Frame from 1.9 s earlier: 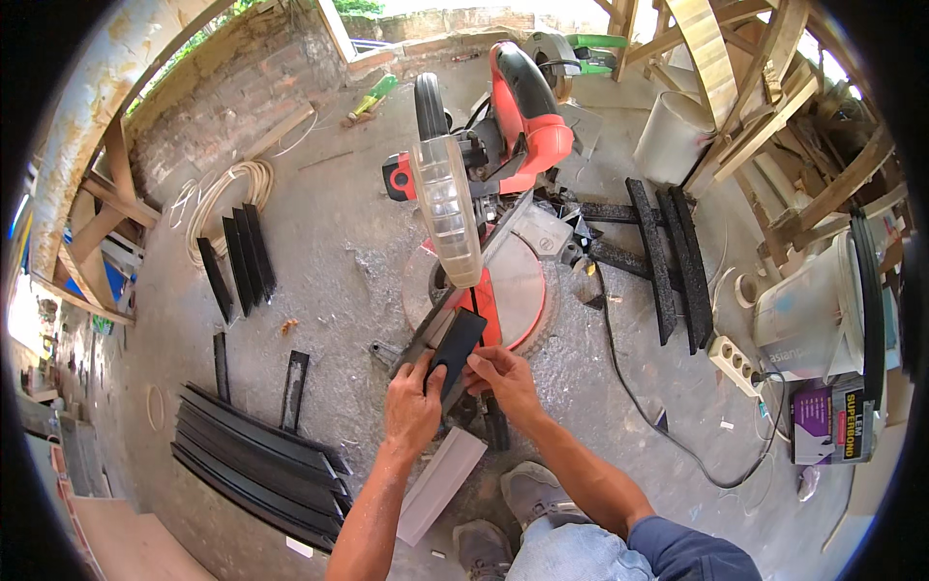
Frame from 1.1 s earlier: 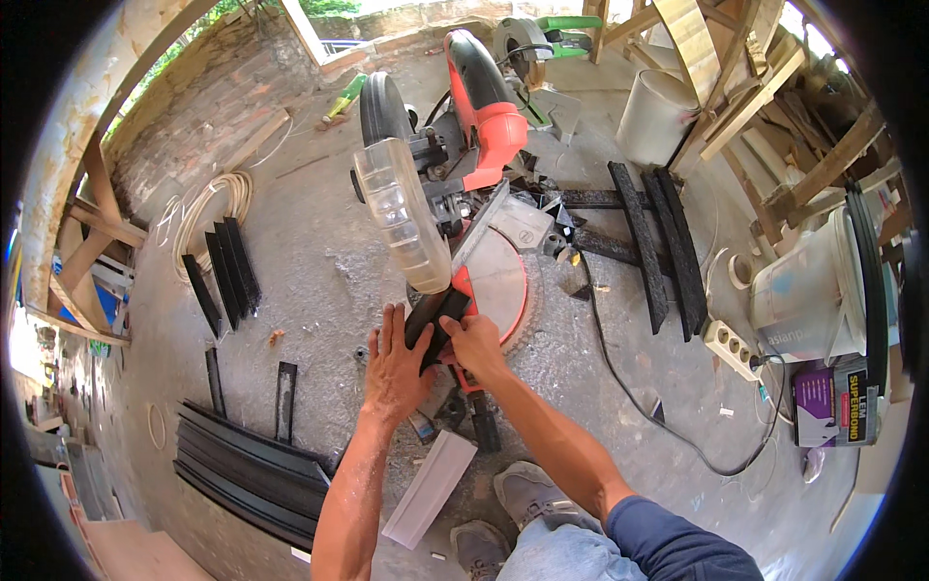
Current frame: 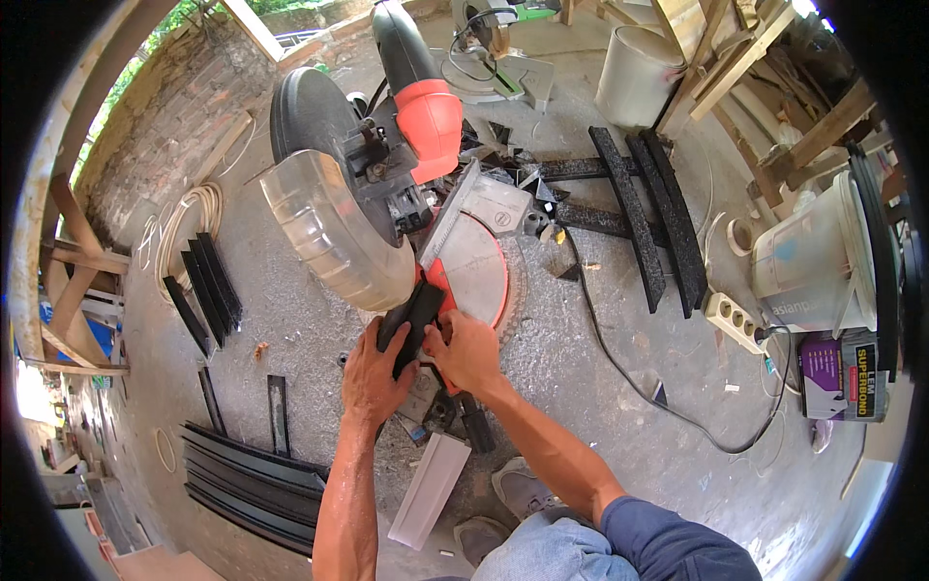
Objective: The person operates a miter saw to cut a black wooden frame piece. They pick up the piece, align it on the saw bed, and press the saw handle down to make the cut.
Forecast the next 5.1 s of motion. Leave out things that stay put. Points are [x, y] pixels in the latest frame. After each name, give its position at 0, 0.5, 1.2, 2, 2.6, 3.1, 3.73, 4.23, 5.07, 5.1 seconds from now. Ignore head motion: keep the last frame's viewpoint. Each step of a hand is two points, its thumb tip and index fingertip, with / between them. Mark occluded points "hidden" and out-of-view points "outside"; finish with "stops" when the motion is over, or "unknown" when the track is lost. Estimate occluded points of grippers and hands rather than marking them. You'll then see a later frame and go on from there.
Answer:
short black frame piece: [412, 324] [412, 324] [414, 324] [419, 353] hidden hidden hidden hidden hidden hidden
pale pinkish-white moulding piece: [430, 489] [430, 489] [430, 489] [430, 489] [430, 489] [441, 478] [422, 421] [401, 403] stops
left hand: [414, 367]/[406, 324] [413, 366]/[405, 323] [413, 365]/[405, 325] [415, 337]/[394, 333] [404, 352]/[381, 348] [421, 346]/[403, 321] [421, 341]/[417, 330] [421, 345]/[409, 324] [416, 335]/[397, 317] [420, 335]/[401, 317]
right hand: [430, 328]/[445, 327] [433, 327]/[444, 326] [420, 316]/[451, 325] [427, 322]/[451, 335] [464, 373]/[472, 392] [457, 473]/[481, 481] [438, 417]/[453, 414] [416, 403]/[435, 399] stops

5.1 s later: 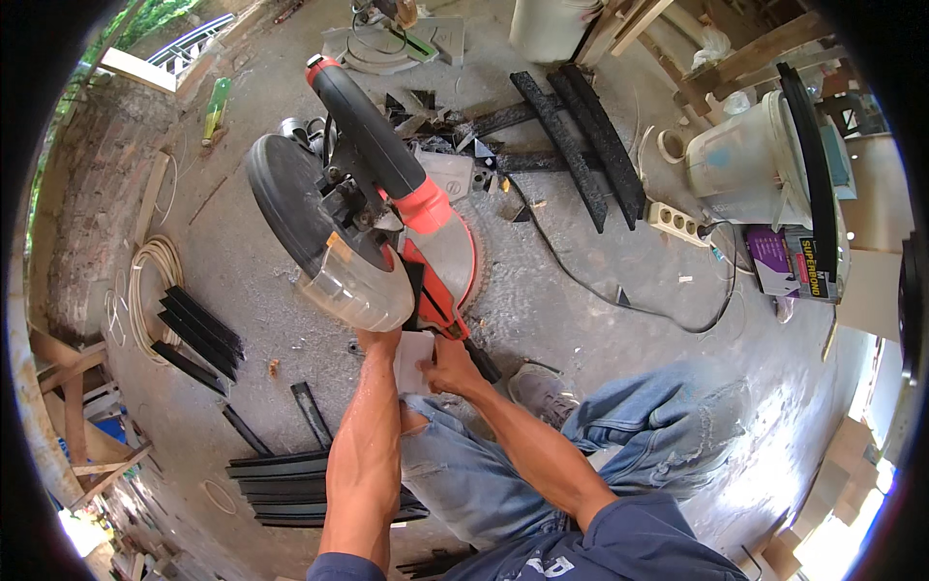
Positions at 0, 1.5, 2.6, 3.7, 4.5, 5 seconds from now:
pale pinkish-white moulding piece: [415, 363] [385, 417] [386, 409] stops
left hand: [402, 301]/[379, 291] [412, 309]/[392, 322] [412, 310]/[387, 300] [393, 312]/[372, 313] [410, 325]/[385, 320] [394, 315]/[374, 309]
right hand: [420, 362]/[431, 356] [448, 337]/[448, 336] [480, 174]/[475, 177] unknown

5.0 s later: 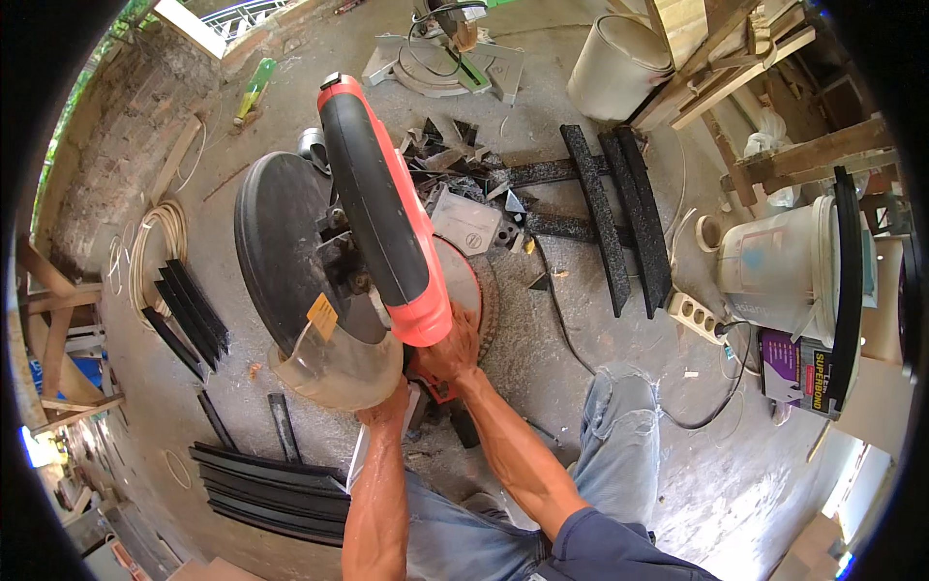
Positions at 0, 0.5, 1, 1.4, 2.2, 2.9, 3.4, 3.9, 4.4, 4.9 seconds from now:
short black frame piece: hidden hidden hidden hidden [408, 339] [414, 346] [412, 339] [406, 346] [403, 358] [398, 360]
red and black miter saw head: [343, 250] [343, 250] [343, 250] [343, 250] [343, 250] [343, 250] [343, 250] [361, 323] [397, 326] [405, 326]
left hand: [388, 357]/[368, 345] [389, 360]/[372, 349] [389, 362]/[370, 351] [393, 363]/[372, 352] [405, 351]/[381, 358] [384, 359]/[385, 376] [387, 351]/[388, 367] [380, 359]/[381, 374] [379, 365]/[379, 381] [379, 368]/[376, 384]
right hand: [409, 333]/[423, 310] [404, 337]/[421, 314] [404, 335]/[420, 315] [411, 336]/[425, 314] [434, 393]/[440, 383] [441, 397]/[446, 393] outside/[426, 22] [453, 277]/[491, 248] [497, 367]/[528, 329] [526, 382]/[529, 367]

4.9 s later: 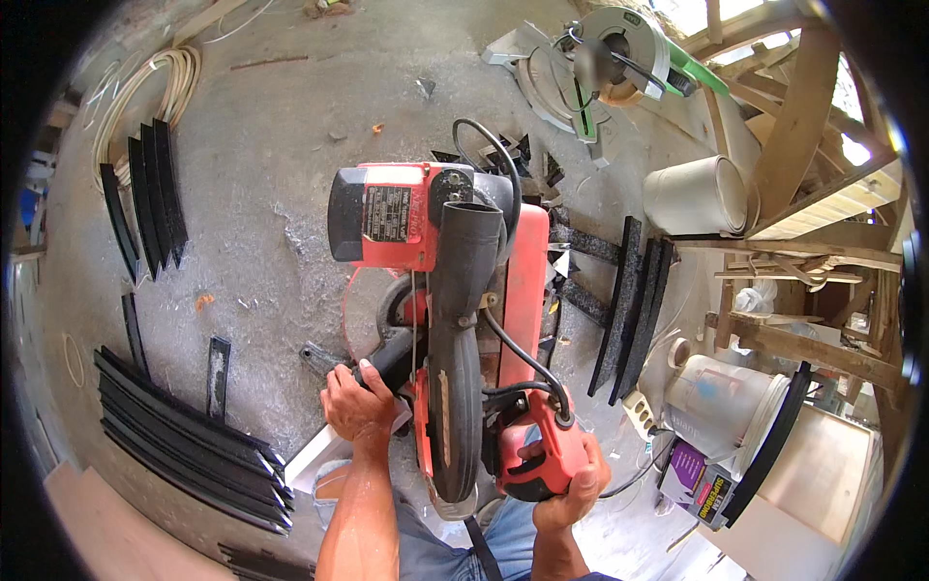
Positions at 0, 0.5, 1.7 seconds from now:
right hand: [591, 471]/[556, 438] [601, 477]/[545, 441] [601, 501]/[542, 456]

